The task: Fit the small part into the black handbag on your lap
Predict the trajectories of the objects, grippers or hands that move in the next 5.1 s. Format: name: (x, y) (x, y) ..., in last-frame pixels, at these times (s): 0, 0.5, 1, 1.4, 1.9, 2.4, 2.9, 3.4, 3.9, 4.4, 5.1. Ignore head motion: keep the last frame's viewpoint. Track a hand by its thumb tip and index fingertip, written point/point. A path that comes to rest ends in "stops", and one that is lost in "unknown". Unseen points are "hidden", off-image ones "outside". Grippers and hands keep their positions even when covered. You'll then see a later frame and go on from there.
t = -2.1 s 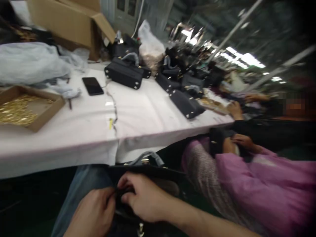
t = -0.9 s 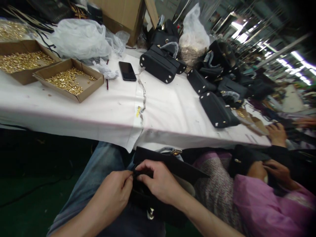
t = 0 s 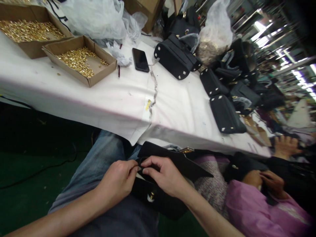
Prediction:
left hand: (137, 166)/(139, 175) (139, 167)/(140, 174) (140, 166)/(142, 170) (142, 169)/(142, 174) (139, 163)/(142, 167) (138, 163)/(140, 166) (146, 178)/(145, 172) (148, 186)/(143, 172) (155, 198)/(146, 174) (149, 200)/(145, 175) (154, 215)/(146, 177)
right hand: (144, 169)/(140, 168) (141, 171)/(141, 167) (147, 169)/(142, 164) (147, 170)/(142, 163) (144, 166)/(141, 161) (145, 166)/(143, 158) (147, 169)/(145, 162) (149, 170)/(148, 163) (151, 174)/(149, 167) (152, 176)/(149, 165) (153, 176)/(147, 170)

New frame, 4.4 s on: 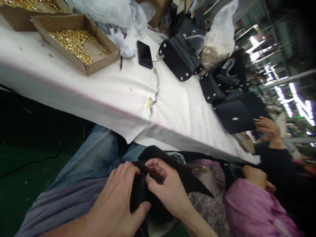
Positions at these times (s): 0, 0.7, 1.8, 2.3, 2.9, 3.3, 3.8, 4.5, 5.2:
small gold metal part: hidden hidden (142, 171) (142, 166) (139, 164) (139, 163) (140, 166) (139, 170) (136, 174)
left hand: (143, 202)/(141, 176) (147, 218)/(141, 178) (135, 168)/(140, 168) (138, 162)/(140, 164) (137, 161)/(138, 166) (138, 161)/(138, 167) (137, 165)/(137, 170) (135, 168)/(136, 171) (134, 168)/(135, 171)
right hand: (148, 177)/(145, 166) (148, 177)/(143, 170) (142, 171)/(142, 163) (143, 167)/(142, 158) (143, 166)/(141, 157) (141, 165)/(141, 157) (145, 169)/(140, 162) (143, 169)/(139, 163) (140, 178)/(138, 167)

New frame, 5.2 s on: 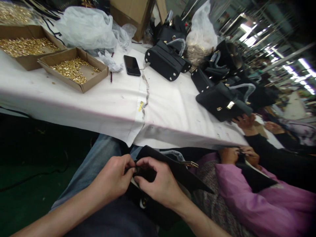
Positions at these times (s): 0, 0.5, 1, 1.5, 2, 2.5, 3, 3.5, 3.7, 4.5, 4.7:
black handbag with gold clasp: (160, 190) (159, 188) (160, 187) (160, 189) (159, 193) (155, 193) (154, 191) stops
small gold metal part: (135, 172) (136, 170) (137, 172) (136, 173) (135, 175) (130, 176) stops
left hand: (133, 168)/(134, 171) (134, 168)/(135, 169) (133, 169)/(135, 173) (131, 173)/(134, 176) (132, 173)/(133, 175) (126, 175)/(128, 179) (126, 175)/(128, 180) stops
right hand: (139, 176)/(135, 166) (139, 170)/(136, 164) (139, 171)/(136, 165) (138, 173)/(135, 166) (137, 176)/(135, 167) (132, 176)/(129, 168) (132, 177)/(129, 169) (130, 176)/(128, 169) stops

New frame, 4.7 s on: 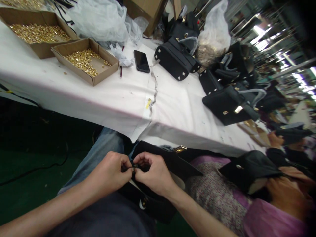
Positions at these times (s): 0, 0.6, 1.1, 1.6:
small gold metal part: (134, 170) (134, 163) stops
left hand: (131, 168)/(131, 174) (133, 160)/(131, 163) (135, 161)/(132, 163) (134, 165)/(131, 167)
right hand: (136, 170)/(133, 163) (136, 165)/(133, 156) (137, 165)/(134, 158) (136, 166)/(133, 159)

